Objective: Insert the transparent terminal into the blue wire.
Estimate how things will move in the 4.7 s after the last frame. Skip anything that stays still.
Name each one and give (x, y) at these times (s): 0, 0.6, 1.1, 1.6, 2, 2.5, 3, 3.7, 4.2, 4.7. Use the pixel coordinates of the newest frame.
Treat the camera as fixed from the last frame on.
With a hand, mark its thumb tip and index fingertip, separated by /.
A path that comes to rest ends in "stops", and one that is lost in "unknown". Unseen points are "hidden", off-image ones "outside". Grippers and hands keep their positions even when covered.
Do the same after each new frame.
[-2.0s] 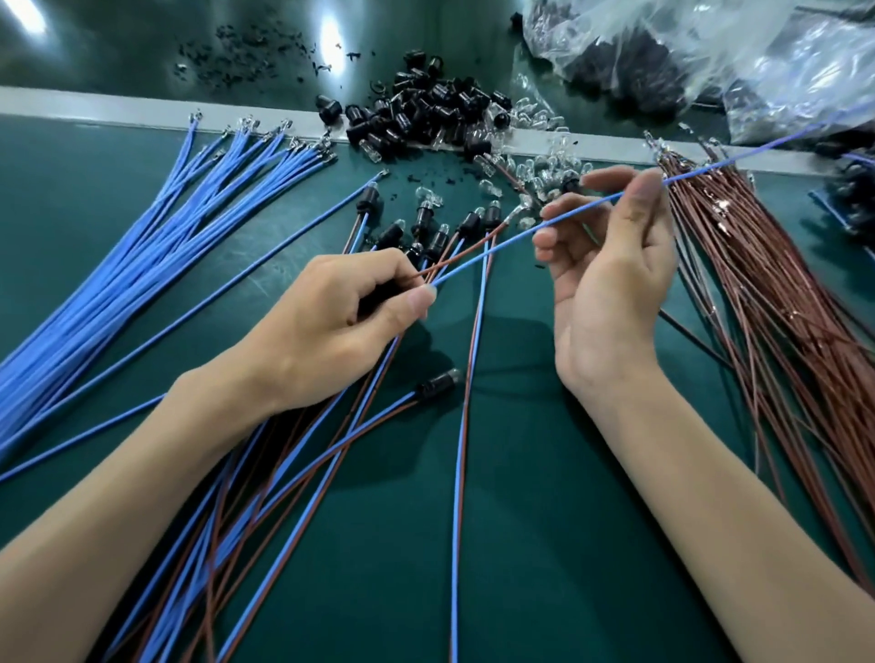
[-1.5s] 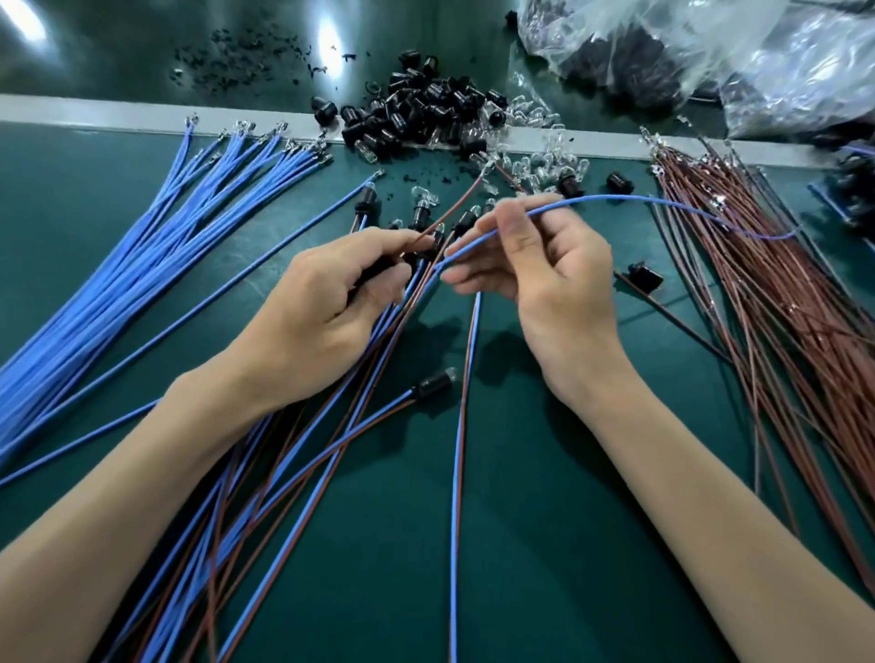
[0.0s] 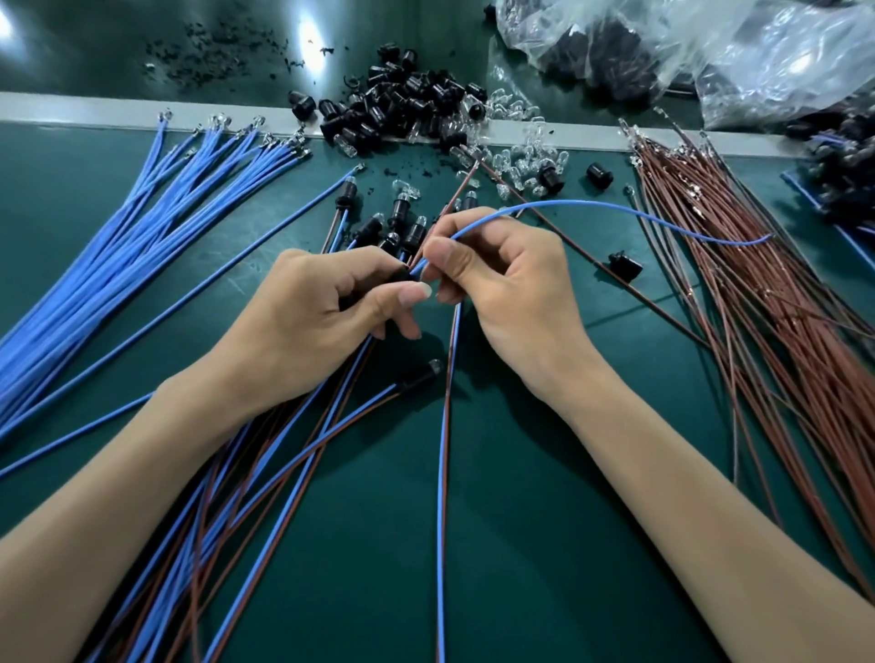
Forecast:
blue wire with metal tip: (574, 202) (568, 201) (588, 195) (518, 182) (459, 238) (434, 249) (429, 254) (441, 253) (426, 256) (420, 267)
brown wire with metal tip: (437, 223) (431, 244) (420, 257) (431, 243) (430, 244) (433, 259) (429, 262) (447, 259) (429, 262) (426, 267)
black plastic socket terminal: (395, 276) (396, 278) (387, 276) hidden hidden hidden hidden (386, 285) (380, 278) (381, 289)
left hand: (428, 284)/(427, 297) (430, 280)/(432, 303) (423, 279)/(432, 304) (418, 275)/(422, 301) (420, 277)/(425, 306) (425, 279)/(428, 304) (421, 276)/(429, 283) (433, 292)/(438, 293) (415, 271)/(438, 263) (427, 255)/(410, 273)
right hand: (423, 243)/(426, 253) (440, 214)/(448, 248) (434, 219)/(434, 234) (481, 189)/(469, 220) (452, 208)/(438, 247) (455, 204)/(439, 230) (449, 217)/(439, 234) (484, 194)/(484, 177) (452, 218)/(449, 222) (480, 156)/(479, 168)

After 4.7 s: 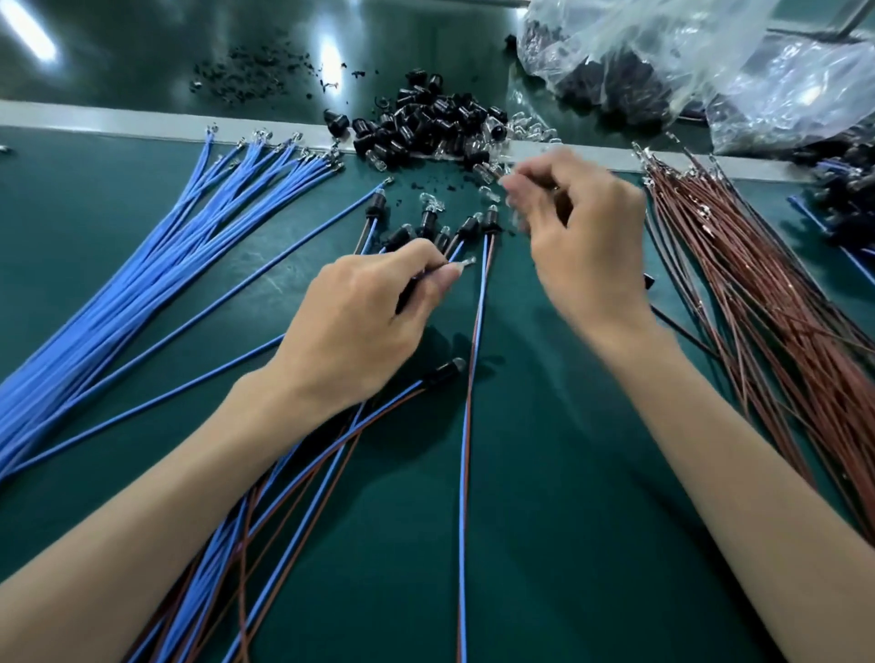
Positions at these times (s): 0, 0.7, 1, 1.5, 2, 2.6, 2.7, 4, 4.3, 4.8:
blue wire with metal tip: (446, 271) (420, 284) (432, 272) (415, 277) (415, 268) (416, 263) (413, 264) (400, 267) (404, 272) hidden
black plastic socket terminal: (409, 290) (400, 298) (392, 290) (388, 292) (379, 286) (379, 284) (379, 284) (376, 284) (379, 288) hidden
small transparent bulb terminal: (509, 191) (461, 268) (456, 269) (452, 272) (447, 274) (444, 274) (442, 274) (440, 273) (453, 270) (453, 264)
left hand: (454, 260)/(435, 276) (450, 276)/(448, 278) (455, 268)/(453, 280) (451, 278)/(450, 289) (444, 266)/(445, 297) (441, 263)/(445, 295) (442, 266)/(445, 292) (446, 260)/(428, 293) (446, 268)/(436, 294) (435, 246)/(432, 254)
right hand: (504, 171)/(503, 182) (462, 259)/(457, 247) (456, 266)/(456, 266) (451, 268)/(456, 264) (446, 282)/(450, 249) (454, 261)/(447, 265) (451, 264)/(444, 267) (449, 269)/(437, 233) (450, 277)/(449, 241) (457, 264)/(455, 249)

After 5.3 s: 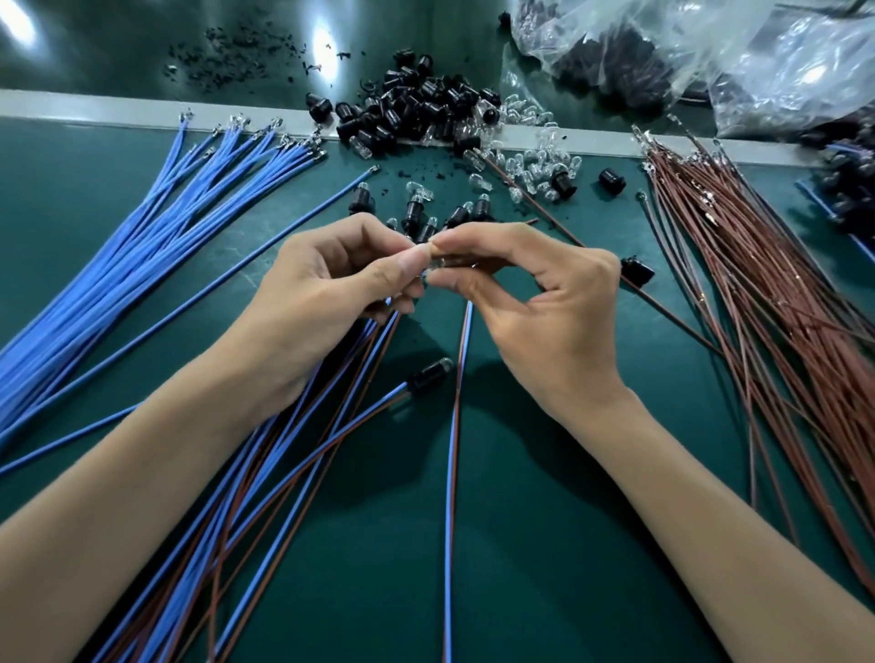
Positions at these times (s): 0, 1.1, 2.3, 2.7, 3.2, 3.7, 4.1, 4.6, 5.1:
brown wire with metal tip: hidden (406, 277) (405, 300) hidden hidden hidden hidden hidden (430, 261)
black plastic socket terminal: hidden (363, 301) (354, 321) (355, 325) (363, 330) (351, 337) (367, 349) (383, 306) (400, 261)
small transparent bulb terminal: (440, 261) (431, 260) (432, 281) (435, 285) (436, 292) (427, 296) (435, 304) (459, 255) (476, 245)
left hand: (425, 259)/(422, 270) (430, 250)/(434, 275) (437, 286)/(423, 302) (426, 283)/(424, 307) (434, 290)/(424, 309) (421, 296)/(410, 312) (435, 306)/(423, 326) (444, 278)/(454, 271) (391, 270)/(389, 314)
right hand: (433, 266)/(444, 230) (429, 266)/(442, 232) (428, 275)/(434, 245) (432, 273)/(435, 247) (434, 282)/(433, 260) (436, 276)/(430, 263) (433, 293)/(426, 273) (460, 252)/(452, 230) (457, 249)/(464, 203)

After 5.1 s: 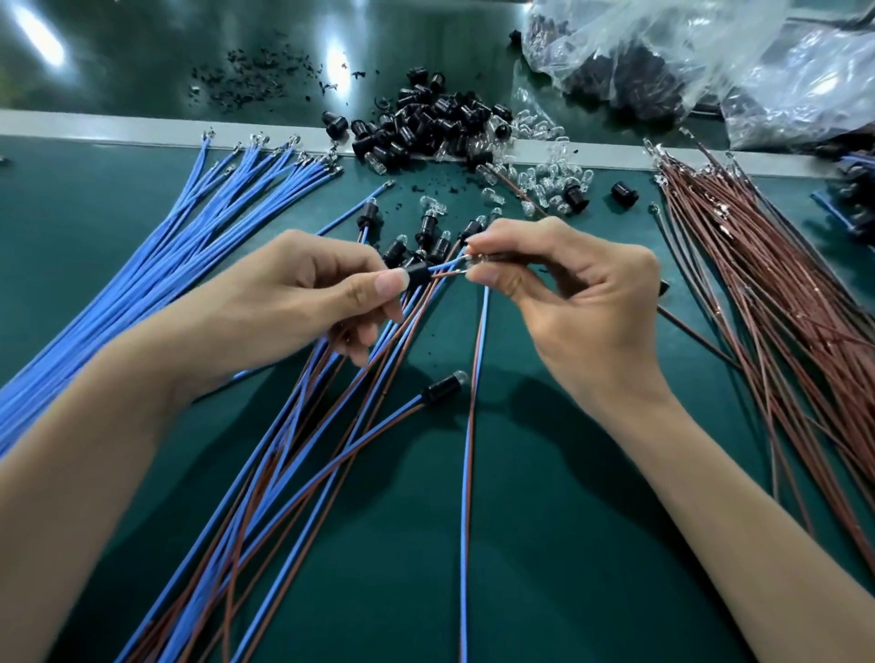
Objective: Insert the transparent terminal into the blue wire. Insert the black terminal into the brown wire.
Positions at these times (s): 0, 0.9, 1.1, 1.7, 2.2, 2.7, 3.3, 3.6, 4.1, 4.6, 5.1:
blue wire with metal tip: (444, 267) (424, 309) (423, 299) (443, 251) (419, 258) (412, 254) (419, 255) stops
brown wire with metal tip: (446, 275) (421, 316) (419, 308) (439, 258) (421, 268) (418, 265) stops
black plastic socket terminal: (416, 275) (460, 306) (458, 296) (518, 248) (492, 239) (483, 231) stops
small transparent bulb terminal: (489, 258) (485, 306) hidden hidden hidden (500, 225) stops
black plastic socket terminal: (576, 198) (576, 198) (576, 198) (576, 198) (576, 198) (562, 192) (525, 184) (474, 206) (369, 250) (468, 308) hidden
brown wire with metal tip: (663, 310) (663, 310) (663, 310) (663, 310) (663, 310) (663, 310) (663, 310) (663, 310) (587, 267) (614, 96) (601, 181)
left hand: (408, 284)/(404, 327) (432, 297)/(406, 353) (436, 287)/(392, 346) (404, 268)/(421, 252) (391, 300)/(405, 305) (397, 297)/(406, 302) (408, 268)/(406, 229) (368, 231)/(373, 178) (386, 245)/(395, 210) (463, 258)/(502, 333) (478, 303)/(469, 327)
right hand: (472, 263)/(480, 218) (429, 308)/(432, 297) (434, 300)/(437, 289) (502, 255)/(492, 240) (501, 255)/(484, 250) (538, 197)/(526, 193) (509, 161)/(514, 162) (357, 228)/(345, 227) (590, 273)/(595, 290) (610, 83)/(615, 115) (467, 226)/(437, 258)

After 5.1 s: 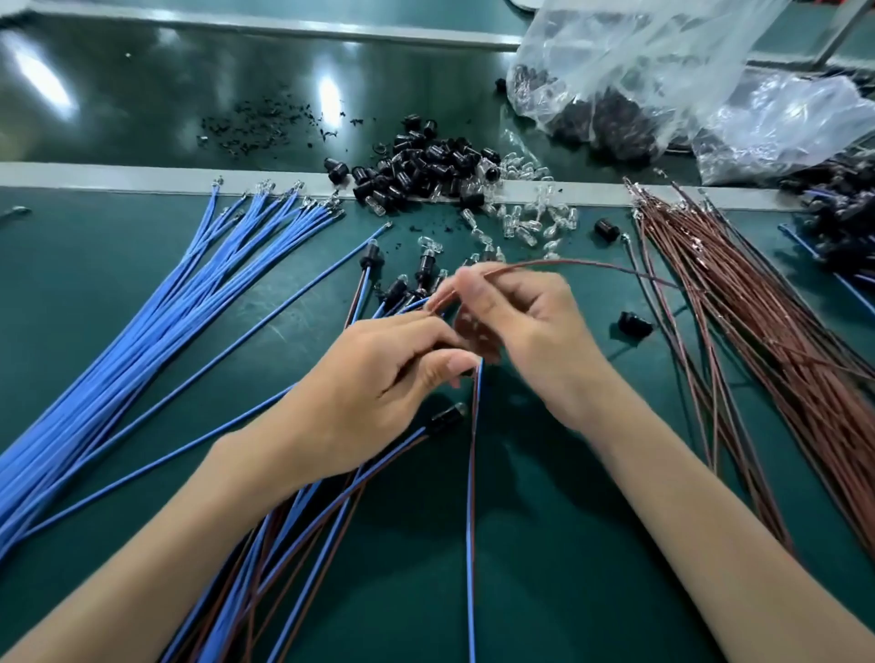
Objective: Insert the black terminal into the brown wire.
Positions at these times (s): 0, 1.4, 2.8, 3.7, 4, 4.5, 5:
black plastic socket terminal: hidden (420, 307) (427, 308) (429, 319) (429, 325) (429, 319) (415, 312)
brown wire with metal tip: (574, 261) (587, 302) (604, 317) (597, 365) (606, 338) (608, 331) (705, 447)
left hand: (475, 339)/(467, 360) (440, 321)/(442, 284) (435, 319)/(446, 305) (431, 324)/(435, 338) (431, 327)/(446, 328) (431, 325)/(441, 328) (423, 311)/(431, 318)
right hand: (463, 268)/(436, 297) (466, 263)/(467, 258) (436, 299)/(440, 297) (438, 316)/(442, 316) (431, 317)/(437, 318) (440, 310)/(446, 311) (534, 263)/(537, 254)

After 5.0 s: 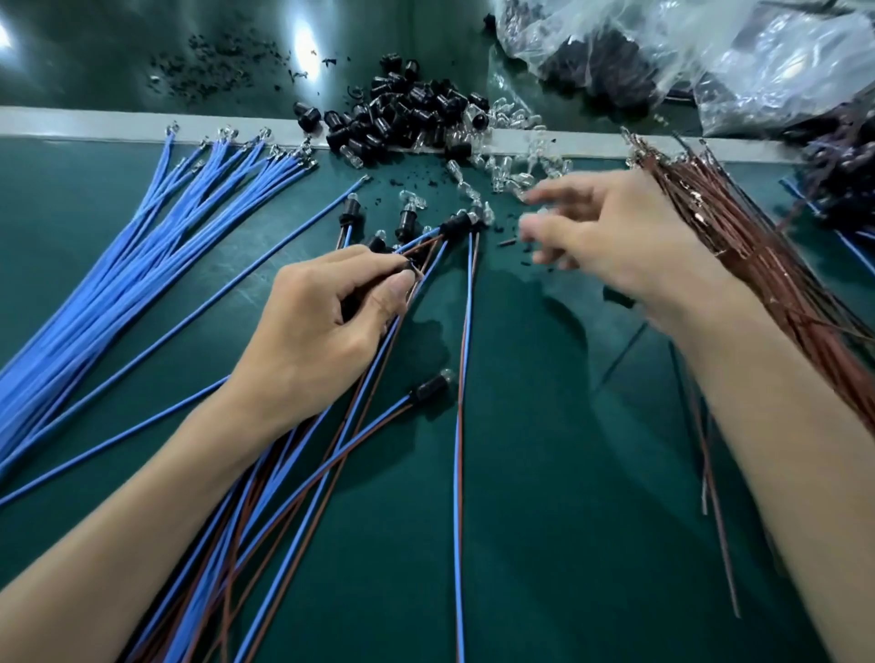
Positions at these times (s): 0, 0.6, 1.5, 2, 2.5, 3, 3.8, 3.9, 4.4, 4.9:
black plastic socket terminal: (396, 273) (399, 276) (559, 279) (361, 38) (380, 13) stops
brown wire with metal tip: (693, 404) (797, 533) (727, 243) (267, 136) (285, 188) stops
brown wire with metal tip: hidden hidden (661, 264) (654, 258) (642, 152) (599, 170) (619, 202) (627, 204) (605, 219) (637, 207)
black plastic socket terminal: hidden hidden hidden (375, 163) (574, 321) (504, 281) (430, 278) (429, 279) (436, 290) (438, 292)
left hand: (406, 273)/(414, 281) (407, 276)/(420, 284) (547, 281)/(573, 325) (383, 165)/(381, 173) (557, 316)/(585, 349) (505, 283)/(515, 308) (438, 281)/(434, 268) (439, 284)/(435, 271) (449, 294)/(447, 283) (465, 298)/(466, 307)
right hand: (526, 220)/(529, 211) (639, 243)/(655, 243) (610, 226)/(664, 224) (640, 223)/(643, 234) (712, 46)/(696, 54) (555, 154)/(528, 201) (516, 217)/(503, 238) (502, 225)/(489, 247) (495, 226)/(483, 251) (468, 238)/(464, 247)

